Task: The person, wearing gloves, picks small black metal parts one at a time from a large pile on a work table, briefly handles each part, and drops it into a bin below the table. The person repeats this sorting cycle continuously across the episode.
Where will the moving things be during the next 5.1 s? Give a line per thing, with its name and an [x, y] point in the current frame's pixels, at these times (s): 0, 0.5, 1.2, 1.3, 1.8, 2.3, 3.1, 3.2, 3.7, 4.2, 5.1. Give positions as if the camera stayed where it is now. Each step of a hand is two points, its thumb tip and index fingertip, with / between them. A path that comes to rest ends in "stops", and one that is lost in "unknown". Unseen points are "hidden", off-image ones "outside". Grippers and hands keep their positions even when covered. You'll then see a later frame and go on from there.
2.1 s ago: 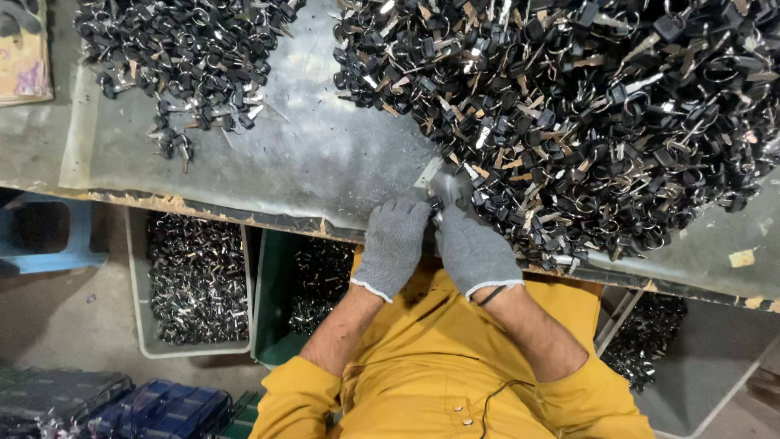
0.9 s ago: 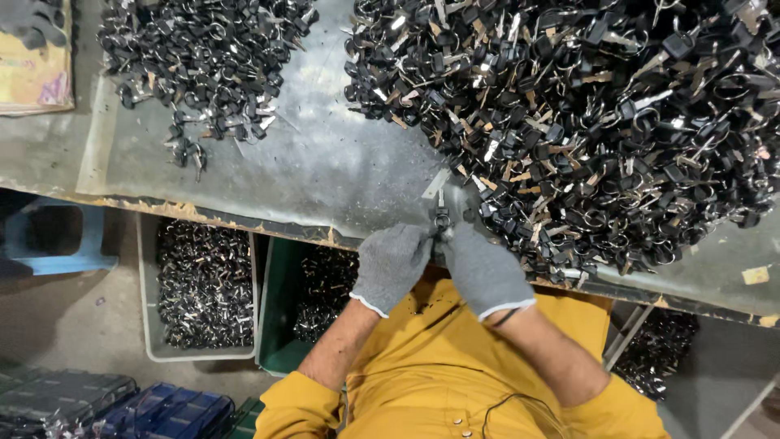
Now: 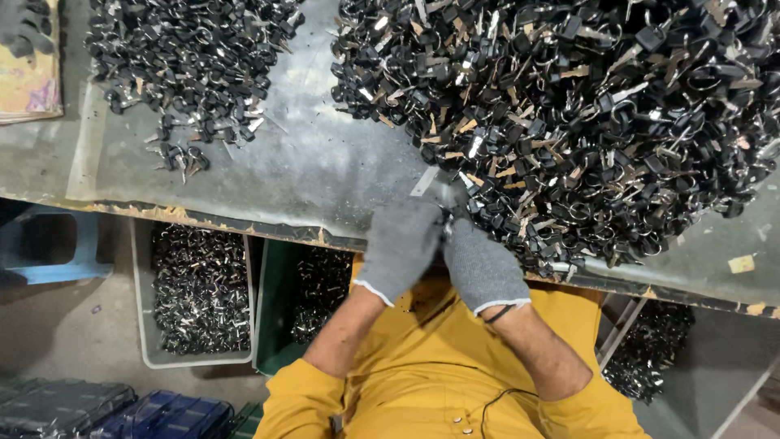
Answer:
small metal hand tool: hidden hidden [438, 242] [433, 246] [435, 231] hidden hidden hidden [427, 227] hidden hidden
black-headed keys on a ring: [446, 219] [426, 213] [422, 213] [422, 211] [421, 214] [427, 211] [425, 212] [419, 219] [421, 214] [419, 229] [429, 228]
left hand: [438, 228]/[436, 216] [417, 225]/[418, 216] [417, 232]/[412, 234] [410, 223]/[409, 211] [417, 230]/[411, 213] [417, 227]/[419, 212] [409, 231]/[417, 214] [404, 231]/[413, 211] [407, 236]/[414, 215] [407, 235]/[408, 218] [412, 240]/[418, 228]
right hand: [450, 246]/[463, 242] [434, 236]/[449, 231] [436, 251]/[451, 236] [429, 259]/[445, 211] [430, 245]/[441, 230] [437, 234]/[442, 235] [430, 241]/[445, 239] [446, 235]/[444, 213] [425, 245]/[438, 241] [436, 247]/[448, 238] [449, 244]/[457, 245]

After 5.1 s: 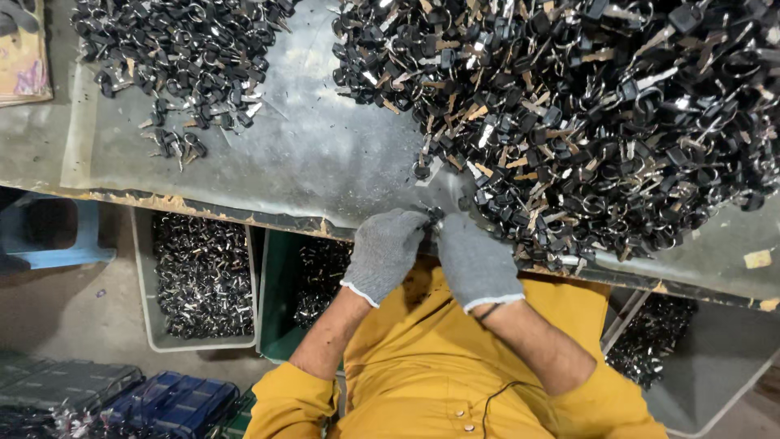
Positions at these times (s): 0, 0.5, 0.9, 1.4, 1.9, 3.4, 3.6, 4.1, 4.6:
black-headed keys on a ring: [434, 218] [377, 183] [237, 124] stops
black-headed keys on a ring: [422, 167] [422, 167] [428, 155] [427, 208] [429, 206] [438, 213] [431, 211] [424, 212] [436, 200]
left hand: [416, 231]/[423, 218] [376, 190]/[376, 178] [423, 175]/[425, 170] [424, 215]/[422, 199] [416, 220]/[420, 209] [416, 225]/[412, 220] [413, 223]/[417, 209] [412, 220]/[405, 205] [440, 216]/[434, 188]
right hand: [455, 235]/[462, 235] [435, 241]/[453, 232] [439, 244]/[450, 206] [435, 232]/[451, 229] [442, 227]/[446, 223] [439, 240]/[453, 232] [440, 241]/[449, 233] [445, 236]/[461, 230] [449, 250]/[462, 221]

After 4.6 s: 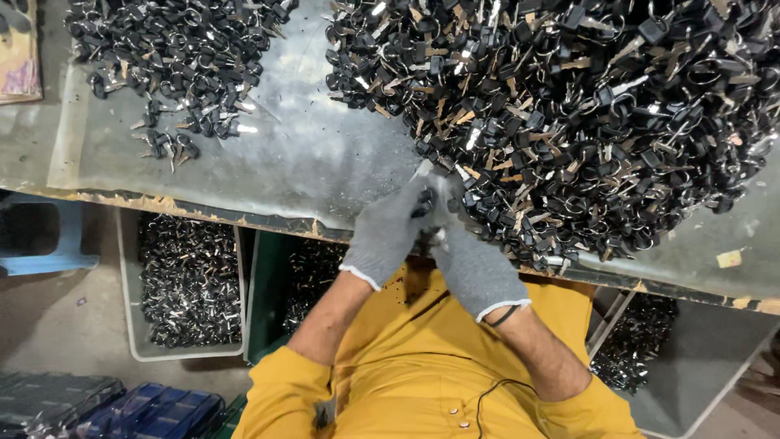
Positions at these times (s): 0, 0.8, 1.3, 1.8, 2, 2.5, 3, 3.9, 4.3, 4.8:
small metal hand tool: [439, 237] [436, 228] [432, 221] [428, 221] [434, 226] [433, 227] hidden hidden [431, 230] [443, 227]
black-headed keys on a ring: [425, 202] [426, 211] [426, 215] [260, 113] [250, 106] stops
black-headed keys on a ring: hidden hidden hidden hidden [425, 157] [419, 195] [422, 200] [421, 202] [428, 199] [426, 206]
left hand: [430, 219]/[424, 192] [414, 225]/[406, 225] [414, 231]/[406, 233] [428, 155]/[427, 140] [410, 153]/[418, 138] [421, 215]/[418, 199] [408, 216]/[412, 210] [406, 216]/[415, 196] [407, 225]/[416, 193] [418, 217]/[411, 200]
right hand: [438, 253]/[451, 225] [439, 240]/[451, 242] [433, 238]/[447, 237] [428, 236]/[443, 229] [427, 238]/[444, 213] [439, 241]/[451, 237] [433, 224]/[442, 220] [440, 234]/[441, 234] [431, 242]/[444, 226] [439, 243]/[455, 231]

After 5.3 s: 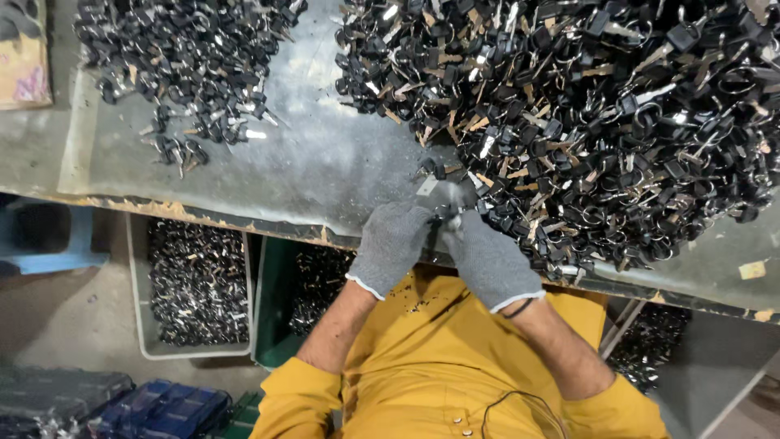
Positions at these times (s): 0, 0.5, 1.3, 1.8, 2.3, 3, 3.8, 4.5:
small metal hand tool: [453, 223] [442, 226] [443, 226] [440, 230] [441, 232] [444, 236] hidden hidden
black-headed keys on a ring: [444, 213] [292, 139] [249, 129] stops
black-headed keys on a ring: [430, 168] [430, 168] [432, 214] [430, 214] [429, 215] [434, 225] [448, 211] [438, 213]
left hand: [423, 220]/[430, 210] [399, 169]/[392, 154] [412, 226]/[425, 206] [414, 227]/[420, 215] [411, 227]/[423, 204] [417, 234]/[410, 233] [457, 217]/[445, 197] [423, 225]/[422, 222]
right hand: [444, 235]/[460, 235] [442, 240]/[459, 233] [433, 238]/[451, 230] [445, 244]/[458, 243] [442, 235]/[458, 234] [446, 248]/[456, 239] [453, 273]/[464, 256] [439, 236]/[449, 232]

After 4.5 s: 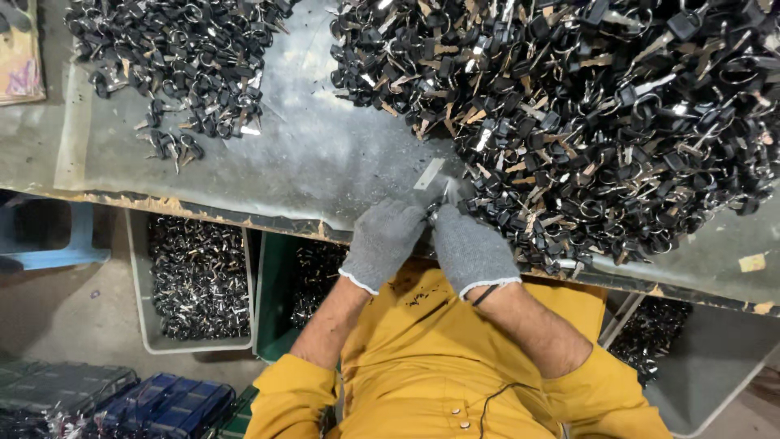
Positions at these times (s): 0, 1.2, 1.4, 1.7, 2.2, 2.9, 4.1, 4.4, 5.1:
small metal hand tool: hidden [447, 236] [445, 235] [446, 234] [447, 231] [449, 228] [436, 220] stops
black-headed keys on a ring: [436, 207] [210, 153] stops
left hand: [421, 219]/[420, 216] [417, 230]/[420, 204] [422, 217]/[419, 200] [416, 223]/[423, 211] [420, 224]/[423, 215] [426, 218]/[415, 196] [414, 216]/[428, 190] [413, 217]/[433, 193] [419, 228]/[420, 224]
right hand: [437, 230]/[447, 226] [446, 257]/[459, 212] [445, 255]/[454, 211] [436, 228]/[453, 219] [434, 230]/[448, 225] [441, 242]/[452, 198] [443, 231]/[453, 222] [431, 235]/[445, 232] [429, 240]/[445, 231]

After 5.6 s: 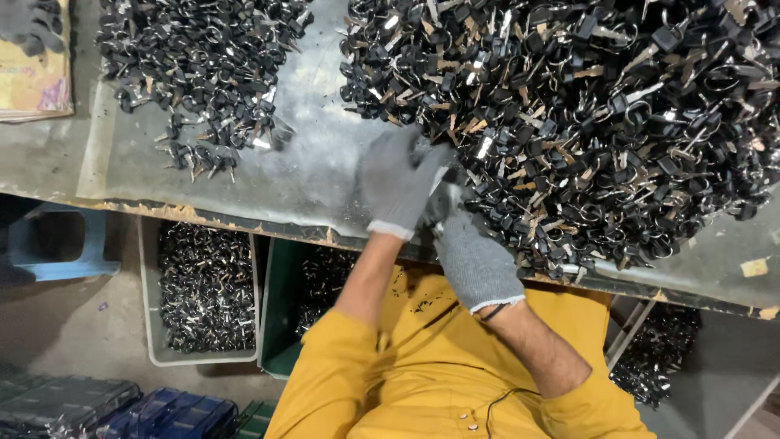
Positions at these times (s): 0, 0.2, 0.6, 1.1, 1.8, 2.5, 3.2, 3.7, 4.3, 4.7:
small metal hand tool: [438, 229] [443, 234] [447, 235] [451, 235] [455, 235] [452, 246] [443, 226] [426, 254] [450, 232] [445, 228]
black-headed keys on a ring: hidden [439, 154] [423, 205] [431, 206] [441, 223] [394, 172] [377, 158] stops
black-headed keys on a ring: hidden hidden hidden hidden hidden [445, 210] [439, 219] stops
left hand: [434, 149]/[415, 140] [443, 147]/[438, 141] [423, 226]/[407, 184] [424, 224]/[428, 218] [430, 235]/[433, 218] [437, 221]/[436, 206] [434, 228]/[430, 223] [415, 216]/[423, 203] [423, 233]/[414, 232] [421, 237]/[415, 242]
right hand: [438, 242]/[457, 221] [442, 248]/[460, 212] [448, 251]/[462, 213] [446, 233]/[450, 228] [449, 247]/[460, 213] [451, 261]/[465, 233] [450, 237]/[462, 231] [423, 266]/[433, 249] [450, 245]/[464, 227] [436, 243]/[451, 236]

